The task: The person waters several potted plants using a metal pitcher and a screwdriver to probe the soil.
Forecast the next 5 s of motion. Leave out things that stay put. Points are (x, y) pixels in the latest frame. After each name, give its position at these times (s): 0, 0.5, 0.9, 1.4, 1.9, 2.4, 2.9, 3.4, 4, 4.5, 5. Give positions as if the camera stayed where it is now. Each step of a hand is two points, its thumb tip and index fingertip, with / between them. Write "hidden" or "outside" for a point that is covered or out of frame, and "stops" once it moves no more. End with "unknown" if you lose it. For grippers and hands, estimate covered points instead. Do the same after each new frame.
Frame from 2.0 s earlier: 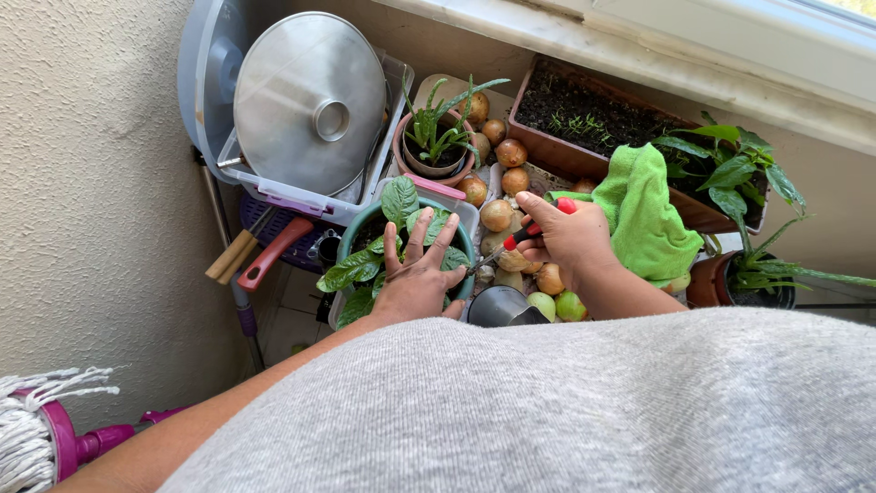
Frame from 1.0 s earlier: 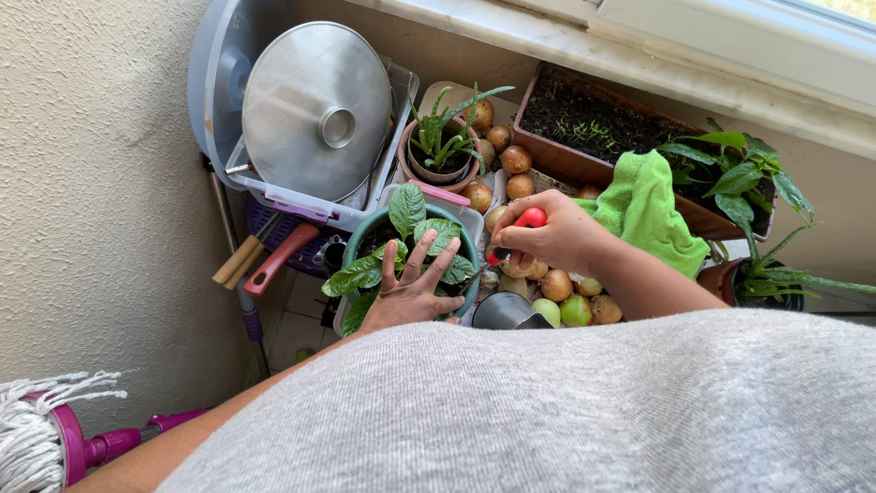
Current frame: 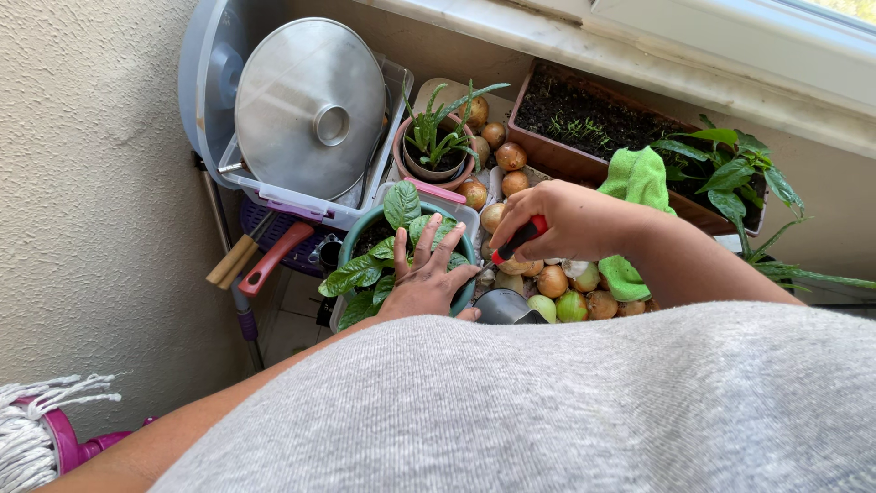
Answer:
red and black screwdriver: (500, 255) (515, 237) (524, 236) (524, 239) (511, 236) (525, 234) (521, 231) (532, 214) (596, 187) (558, 228) (555, 236)
left hand: (477, 320)/(472, 275) (456, 308)/(450, 284) (456, 311)/(445, 301) (452, 310)/(435, 287) (440, 290)/(435, 294) (439, 287)/(443, 279) (430, 285)/(437, 257) (422, 276)/(433, 263) (382, 228)/(398, 212) (382, 217)/(397, 196) (475, 265)/(484, 218)
right hand: (521, 261)/(495, 249) (540, 240)/(517, 227) (546, 244)/(523, 227) (547, 245)/(520, 230) (534, 245)/(509, 230) (544, 245)/(518, 227) (547, 242)/(521, 224) (551, 224)/(533, 204) (632, 167)/(622, 174) (581, 231)/(565, 230) (566, 224)/(562, 231)

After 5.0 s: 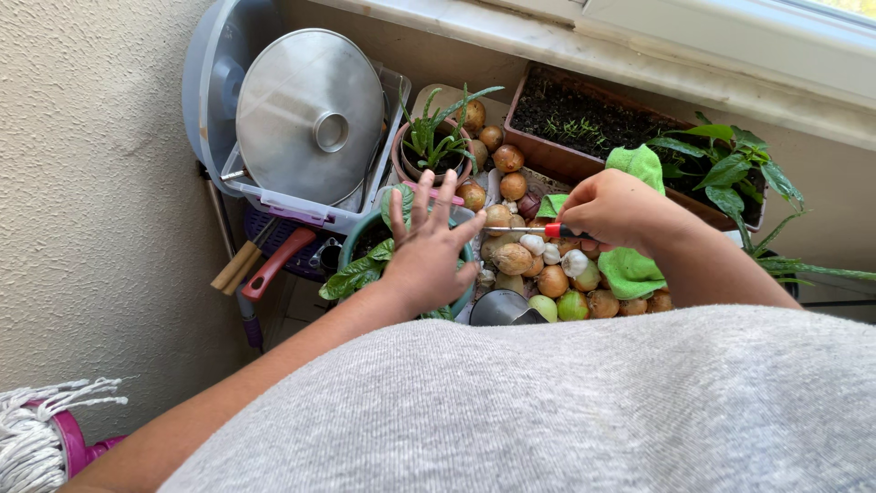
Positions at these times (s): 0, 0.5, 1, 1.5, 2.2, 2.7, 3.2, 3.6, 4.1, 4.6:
red and black screwdriver: (550, 230) (569, 234) (548, 228) (563, 202) (520, 212) (507, 211) stops
metal pitcher with black handle: (504, 310) (504, 310) (504, 310) (504, 310) (504, 310) (504, 310) (532, 261) (467, 175) (446, 164) (443, 159)
left hand: (474, 263)/(482, 215) (447, 275)/(456, 232) (439, 240)/(448, 233) (431, 245)/(449, 224) (378, 230)/(382, 190) (357, 219)/(361, 189) (350, 228)/(357, 204) (363, 239)/(366, 214) (371, 249)/(373, 220) (371, 254)/(374, 221)
right hand: (564, 220)/(561, 227) (582, 218)/(581, 230) (563, 216)/(558, 218) (583, 198)/(571, 203) (536, 221)/(545, 203) (561, 313)/(584, 333) (586, 285)/(619, 298) (503, 232)/(546, 245) (469, 233)/(516, 227) (466, 232)/(510, 225)

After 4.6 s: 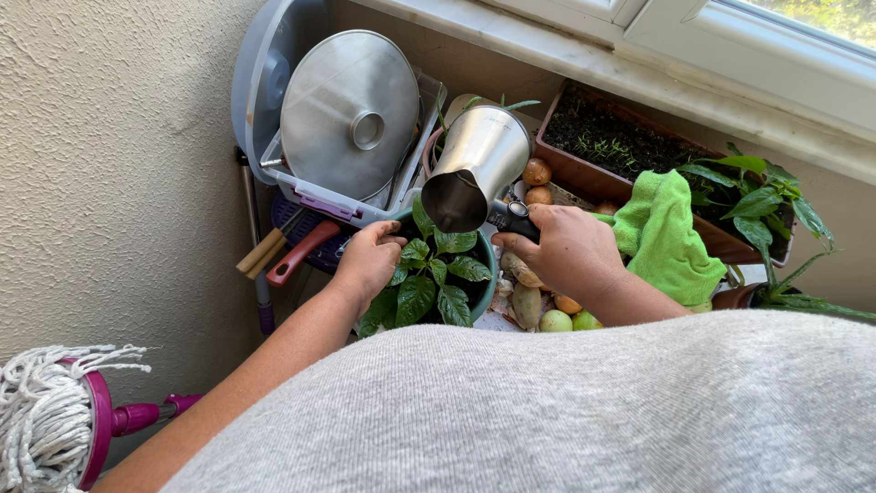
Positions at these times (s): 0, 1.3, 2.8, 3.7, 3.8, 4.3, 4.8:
metal pitcher with black handle: (476, 168) (475, 168) (466, 179) (450, 149) (446, 147) stops
left hand: (393, 256)/(397, 224) (394, 246)/(397, 223) (393, 245)/(402, 226) (399, 250)/(419, 238) (396, 249)/(416, 238) (417, 238)/(414, 241) (420, 214)/(420, 248)
right hand: (492, 242)/(536, 239) (491, 251)/(530, 243) (486, 262)/(520, 248) (465, 235)/(503, 223) (462, 231)/(502, 222) (459, 222)/(497, 212) (461, 223)/(499, 213)

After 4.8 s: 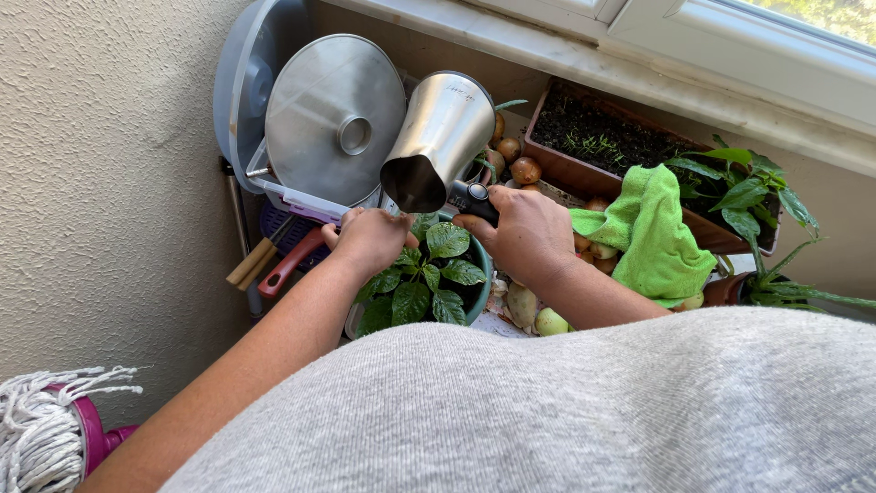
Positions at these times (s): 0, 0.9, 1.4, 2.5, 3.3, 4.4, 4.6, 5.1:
metal pitcher with black handle: (438, 142) (488, 161) (466, 157) (477, 163) (452, 164) (422, 165) (424, 163) (460, 166)
left hand: (412, 217)/(413, 251) (422, 266)/(402, 249) (423, 244)/(425, 238) (409, 221)/(414, 226) (425, 244)/(425, 242) (403, 244)/(406, 244) (410, 236)/(414, 240) (410, 239)/(415, 236)
right hand: (452, 225)/(490, 214) (500, 244)/(537, 241) (482, 246)/(521, 237) (490, 245)/(525, 239) (468, 251)/(506, 243) (447, 253)/(486, 237) (450, 250)/(485, 232) (479, 250)/(516, 238)

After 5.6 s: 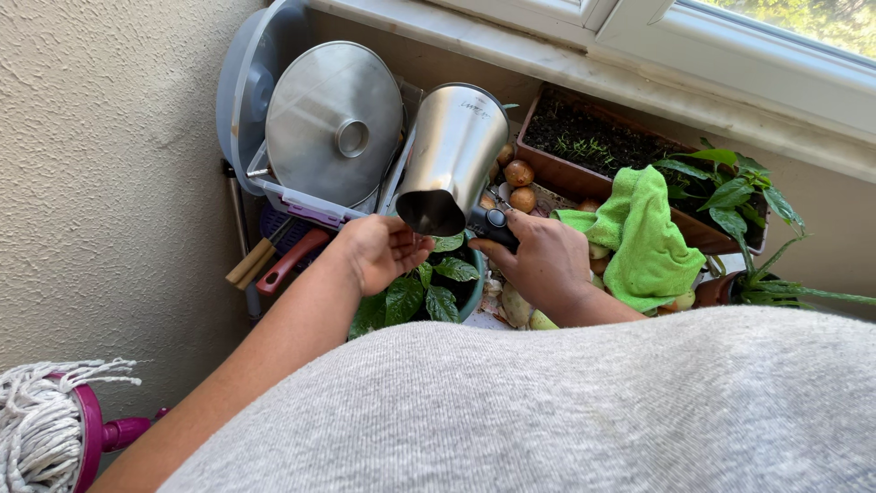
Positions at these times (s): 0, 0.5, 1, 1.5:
metal pitcher with black handle: (453, 159) (474, 147) (483, 147) (446, 126)
left hand: (405, 217)/(422, 226) (421, 212)/(438, 223) (384, 232)/(399, 205) (410, 206)/(421, 203)
right hand: (471, 247)/(507, 236) (487, 238)/(524, 228) (497, 239)/(530, 227) (466, 223)/(508, 208)

